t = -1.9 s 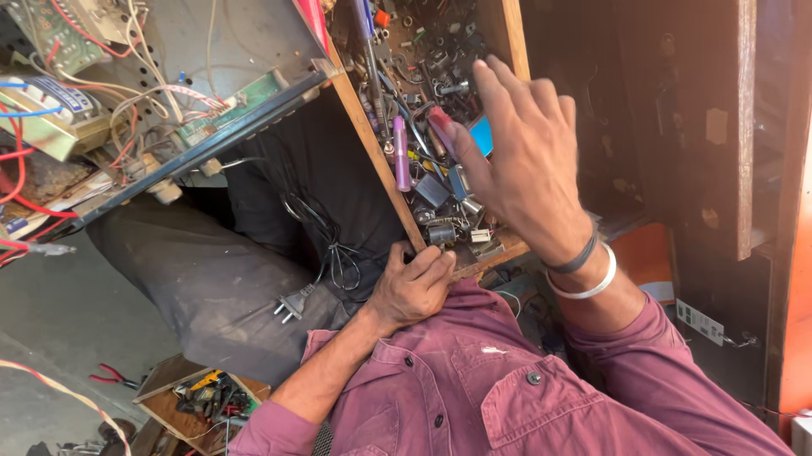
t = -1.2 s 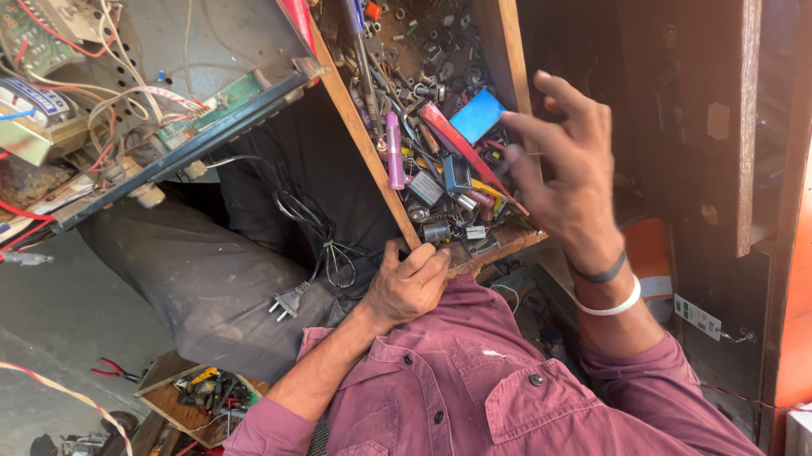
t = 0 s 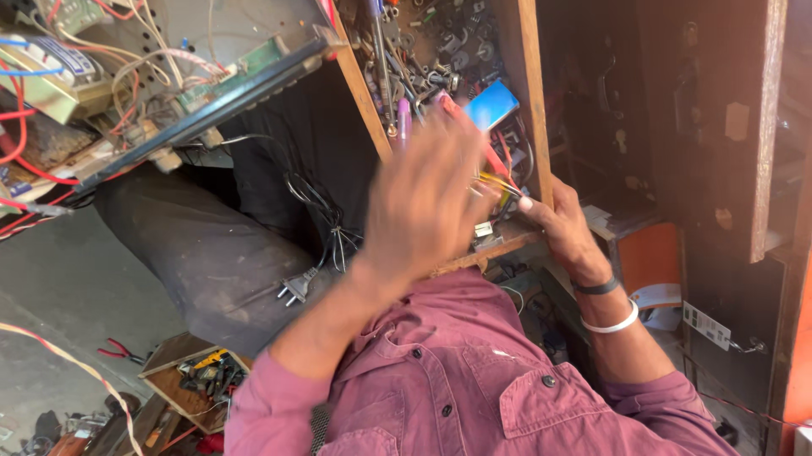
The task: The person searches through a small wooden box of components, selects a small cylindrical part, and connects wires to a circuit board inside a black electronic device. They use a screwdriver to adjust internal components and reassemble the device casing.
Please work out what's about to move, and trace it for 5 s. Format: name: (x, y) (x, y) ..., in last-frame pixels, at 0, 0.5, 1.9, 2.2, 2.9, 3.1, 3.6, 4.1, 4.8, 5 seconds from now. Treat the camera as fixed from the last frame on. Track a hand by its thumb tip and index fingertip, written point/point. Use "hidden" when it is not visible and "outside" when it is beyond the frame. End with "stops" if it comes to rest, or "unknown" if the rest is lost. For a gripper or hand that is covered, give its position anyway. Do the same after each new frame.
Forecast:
left hand: (491, 183)/(472, 127) (475, 92)/(447, 14) (481, 33)/outside unknown
right hand: (523, 202)/(514, 177) (507, 209)/(500, 186) (499, 198)/(488, 176) (498, 199)/(487, 177) (538, 127)/(561, 83) (465, 51)/(466, 4) (461, 122)/(457, 90) (483, 17)/(468, 2) (480, 52)/(465, 34) (484, 51)/(467, 36)

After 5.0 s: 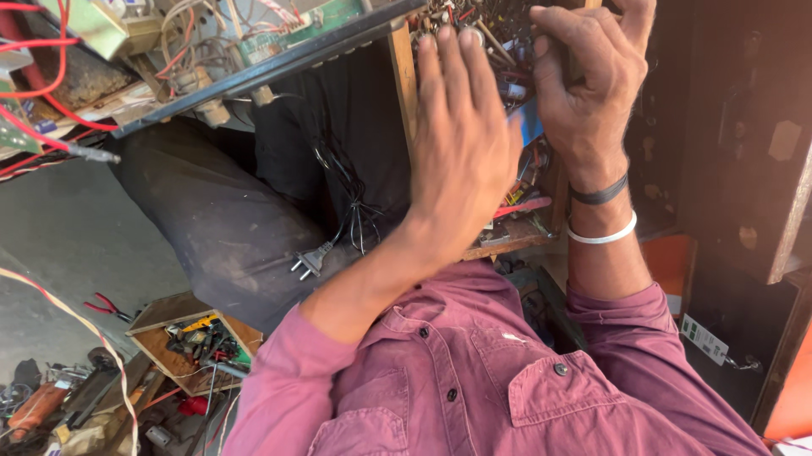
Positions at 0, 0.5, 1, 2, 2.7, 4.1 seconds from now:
small silver screw: hidden hidden hidden (446, 175) (385, 191) (335, 221)
left hand: (504, 110)/(465, 38) (507, 165)/(510, 104) (466, 169)/(460, 121) (455, 195)/(454, 173) (380, 194)/(381, 182) (333, 219)/(329, 206)
right hand: (551, 42)/(539, 23) (557, 34)/(549, 12) (559, 37)/(558, 24) (453, 174)/(450, 168) (514, 17)/outside (556, 17)/(538, 9)

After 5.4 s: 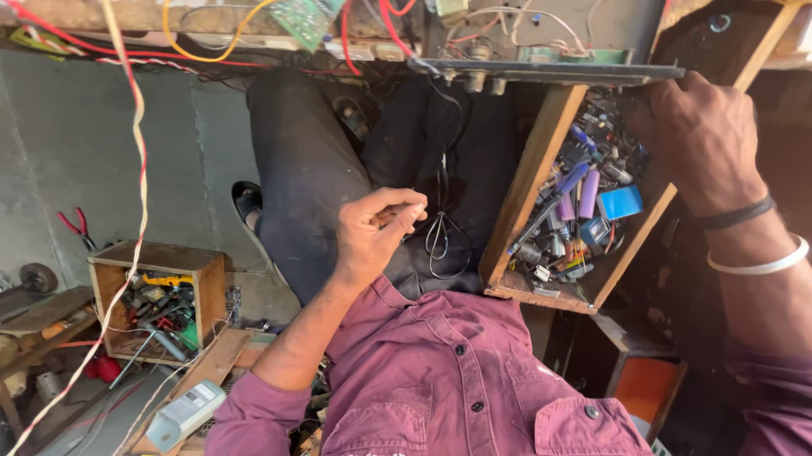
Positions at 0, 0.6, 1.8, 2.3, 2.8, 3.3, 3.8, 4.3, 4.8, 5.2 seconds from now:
small silver screw: (420, 206) (437, 222) (459, 246) (459, 235) (463, 236) (476, 242) (468, 243) (468, 239) (458, 246) (467, 248)
left hand: (414, 209)/(417, 197) (424, 222)/(427, 211) (451, 251)/(450, 241) (447, 236)/(447, 227) (454, 237)/(451, 230) (464, 242)/(461, 232) (457, 242)/(454, 238) (459, 240)/(453, 236) (452, 243)/(446, 240) (465, 250)/(457, 243)
right hand: (631, 116)/(651, 94) (498, 223)/(503, 217) (465, 242)/(472, 234) (458, 236)/(469, 228) (462, 236)/(470, 233) (476, 241)/(483, 234) (465, 246)/(473, 233) (468, 241)/(470, 229) (464, 250)/(468, 236) (479, 240)/(476, 254)

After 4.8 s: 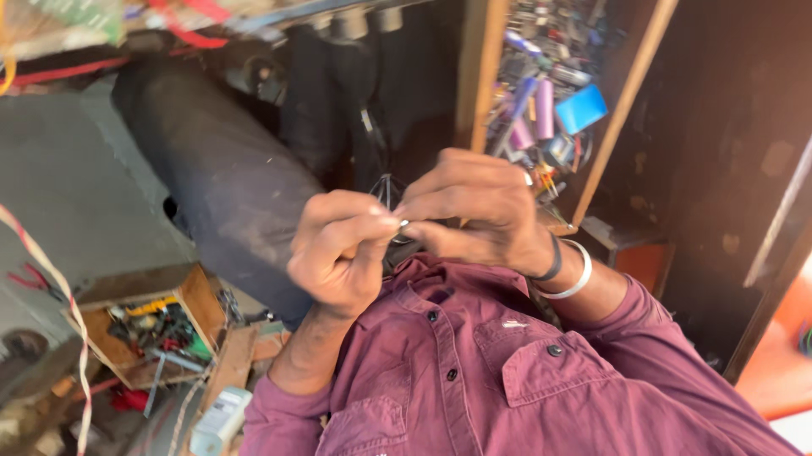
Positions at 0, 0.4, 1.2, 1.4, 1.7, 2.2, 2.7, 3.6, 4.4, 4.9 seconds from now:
small silver screw: (402, 223) (414, 220) (406, 197) hidden hidden hidden hidden hidden hidden hidden
left hand: (395, 220)/(387, 219) (413, 221)/(401, 216) (382, 188)/(390, 185) (363, 174)/(382, 176) (341, 153)/(371, 168) (345, 152)/(384, 181) (336, 149)/(375, 178) (335, 151)/(370, 177) (325, 150)/(365, 176) (318, 139)/(357, 166)
right hand: (410, 225)/(408, 209) (422, 211)/(426, 222) (429, 212)/(435, 200) (413, 218)/(415, 201) (405, 218)/(402, 191) (543, 46)/(544, 3) (540, 108)/(538, 78) (502, 145)/(513, 48) unknown

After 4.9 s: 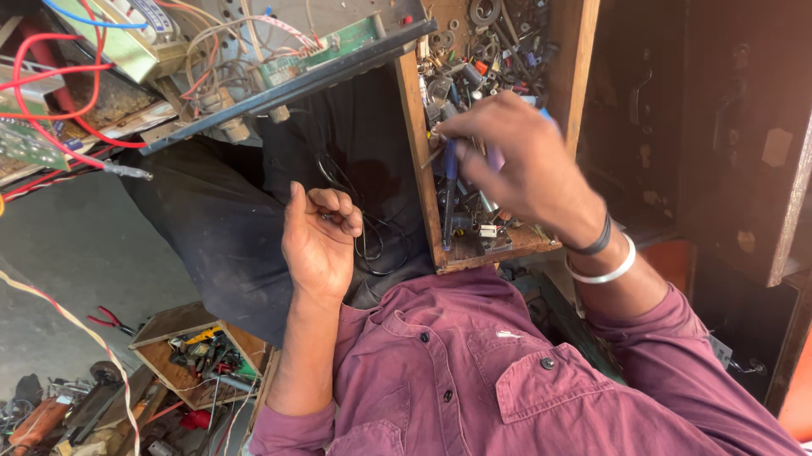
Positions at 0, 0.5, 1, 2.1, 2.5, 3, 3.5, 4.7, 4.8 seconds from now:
small silver screw: hidden hidden (341, 226) (372, 224) (376, 236) hidden hidden hidden hidden
left hand: (289, 188)/(327, 207) (274, 196)/(329, 180) (281, 222)/(339, 156) (276, 221)/(367, 153) (282, 230)/(361, 160) (389, 220)/(405, 222) (399, 228)/(408, 229) (367, 215)/(381, 216) (367, 215)/(381, 215)
right hand: (469, 143)/(451, 122) (463, 49)/(452, 36) (477, 54)/(478, 41) (401, 240)/(405, 215) (399, 236)/(396, 210) (405, 236)/(400, 216) (419, 237)/(410, 211) (486, 170)/(468, 131) (483, 163)/(468, 130)

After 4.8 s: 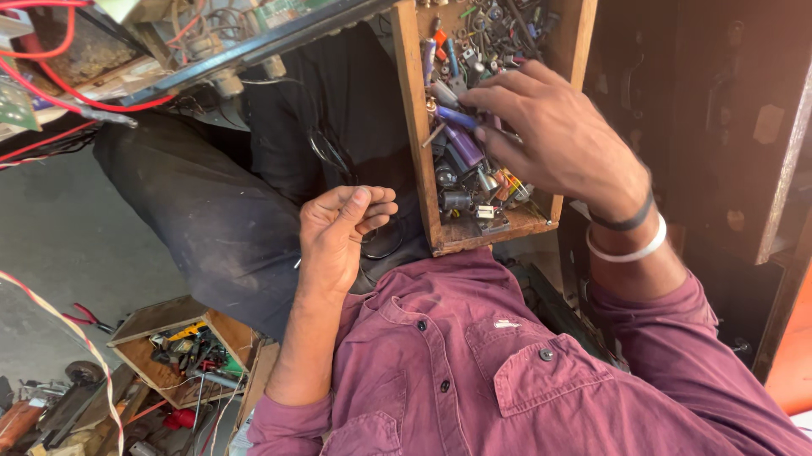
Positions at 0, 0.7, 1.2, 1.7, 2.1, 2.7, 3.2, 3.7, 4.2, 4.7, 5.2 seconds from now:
wooden drawer of components: (488, 117) (488, 117) (488, 117) (488, 117) (488, 117) (524, 95) outside stops
small dark metal washer: hidden hidden hidden hidden hidden hidden (346, 188) (287, 185) (251, 132) (193, 47) outside
small transformer with red and blue wires: (133, 6) (133, 6) (133, 6) (133, 6) (133, 6) (133, 6) (133, 6) (133, 6) (133, 6) outside outside
shiny blue rectangular case: (531, 106) (531, 106) (531, 106) (542, 38) (539, 14) (539, 14) hidden hidden hidden hidden hidden
left hand: (362, 193)/(376, 194) (356, 193)/(370, 194) (346, 201)/(361, 202) (349, 198)/(364, 200) (346, 198)/(358, 197) (351, 183)/(367, 182) (339, 185)/(361, 172) (283, 177)/(318, 186) (140, 35)/outside outside outside
right hand: (484, 135)/(469, 100) (496, 102)/(524, 49) (459, 160)/(464, 67) (454, 77)/(443, 32) (466, 239)/(457, 223) (529, 224)/(502, 202) (368, 211)/(340, 201) (313, 181)/(284, 167) (420, 14)/(392, 1) outside outside

